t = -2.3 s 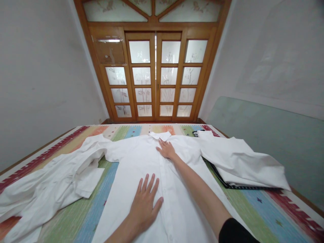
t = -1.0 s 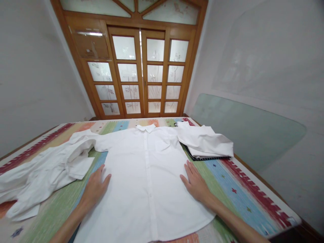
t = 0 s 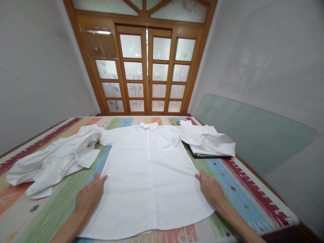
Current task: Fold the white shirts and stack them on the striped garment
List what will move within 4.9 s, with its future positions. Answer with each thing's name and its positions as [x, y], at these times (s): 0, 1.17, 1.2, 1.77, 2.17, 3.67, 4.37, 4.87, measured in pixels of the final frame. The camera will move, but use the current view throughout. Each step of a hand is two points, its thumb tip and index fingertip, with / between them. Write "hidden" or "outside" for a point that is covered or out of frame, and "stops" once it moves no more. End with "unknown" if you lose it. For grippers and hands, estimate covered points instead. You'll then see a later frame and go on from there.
white collared shirt: [150, 171] [149, 169] [149, 168] [151, 162] [149, 159] stops
left hand: [105, 178]/[97, 182] [115, 146]/[113, 145] [118, 145]/[116, 144] [153, 151]/[153, 146] [154, 153]/[153, 145] [152, 151]/[153, 146] [148, 150]/[149, 150] [141, 132]/[141, 127]
right hand: [198, 176]/[200, 178] [179, 142]/[177, 142] [177, 141]/[176, 142] [172, 129]/[171, 128] [172, 128]/[172, 127] [157, 129]/[158, 126] [155, 132]/[158, 128] [155, 132]/[158, 128]

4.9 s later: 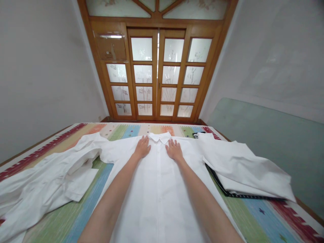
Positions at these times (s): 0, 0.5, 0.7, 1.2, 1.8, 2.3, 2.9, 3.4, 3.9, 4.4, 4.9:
white collared shirt: [158, 182] [158, 182] [158, 182] [159, 180] [158, 178] [158, 176] [159, 185] stops
left hand: [150, 146]/[149, 139] [150, 143]/[151, 140] [150, 142]/[150, 138] [146, 143]/[146, 141] [142, 139]/[142, 135] [140, 135]/[137, 133] [149, 153]/[146, 147] [149, 152]/[148, 146] [150, 146]/[148, 140] [143, 145]/[142, 141] [143, 148]/[139, 142]
right hand: [166, 146]/[169, 141] [166, 146]/[169, 141] [166, 146]/[169, 141] [166, 145]/[169, 140] [166, 146]/[169, 141] [166, 146]/[169, 141] [168, 149]/[167, 144] [166, 152]/[168, 145] [166, 149]/[169, 143] [173, 145]/[177, 141] [174, 152]/[174, 145]

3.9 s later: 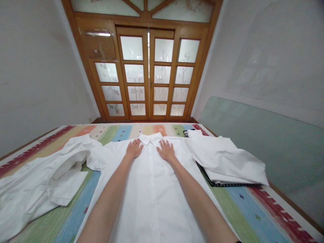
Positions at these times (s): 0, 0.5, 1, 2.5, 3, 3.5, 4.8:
white collared shirt: [152, 182] [152, 182] [152, 182] [154, 197] [155, 195] [154, 196] [154, 194]
left hand: [142, 145]/[140, 140] [135, 145]/[134, 141] [135, 148]/[131, 142] [156, 155]/[157, 153] [144, 155]/[146, 153] [141, 153]/[144, 150] unknown
right hand: [157, 147]/[160, 142] [164, 144]/[168, 139] [166, 150]/[165, 143] [175, 142]/[171, 144] [184, 161]/[185, 156] [190, 157]/[187, 154] [191, 156]/[186, 152]

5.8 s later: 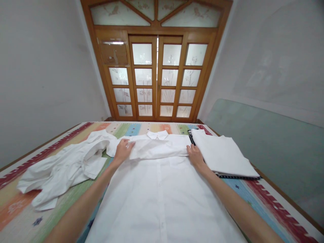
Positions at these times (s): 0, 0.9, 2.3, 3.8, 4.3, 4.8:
left hand: [133, 143]/[132, 146] [124, 149]/[123, 150] [124, 148]/[124, 146] unknown
right hand: [192, 151]/[188, 149] [190, 156]/[183, 150] [180, 140]/[182, 137] [176, 150]/[179, 145] [176, 151]/[179, 145] [180, 140]/[176, 141]

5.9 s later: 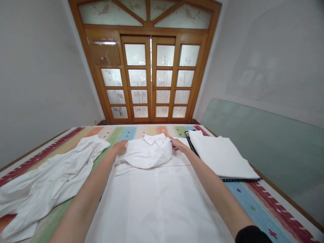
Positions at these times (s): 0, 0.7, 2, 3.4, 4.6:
left hand: [125, 147]/[128, 143] [124, 144]/[125, 141] [134, 165]/[132, 157] [107, 205]/[110, 194] [100, 191]/[97, 192]
right hand: [168, 137]/[169, 144] [190, 153]/[186, 145] [175, 158]/[178, 152] [209, 195]/[203, 179] [202, 172]/[201, 175]

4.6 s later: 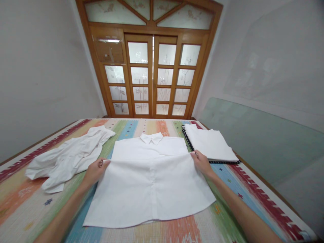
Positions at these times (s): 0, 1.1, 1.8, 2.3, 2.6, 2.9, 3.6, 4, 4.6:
white collared shirt: [153, 172] [153, 175] [152, 161] [152, 159] [151, 156] [151, 157] [152, 157] [152, 158] [152, 159]
left hand: [111, 162]/[108, 164] [106, 173]/[99, 171] [109, 153]/[108, 152] [116, 159]/[114, 150] [112, 144]/[113, 140] [113, 151]/[113, 150] [114, 163]/[108, 166] [113, 167]/[104, 171] [109, 177]/[102, 177]
right hand: [192, 154]/[191, 157] [194, 169]/[196, 162] [192, 151]/[190, 150] [188, 157]/[185, 146] [187, 140]/[186, 140] [187, 147]/[184, 142] [188, 159]/[191, 162] [192, 163]/[196, 166] [197, 172]/[197, 166]

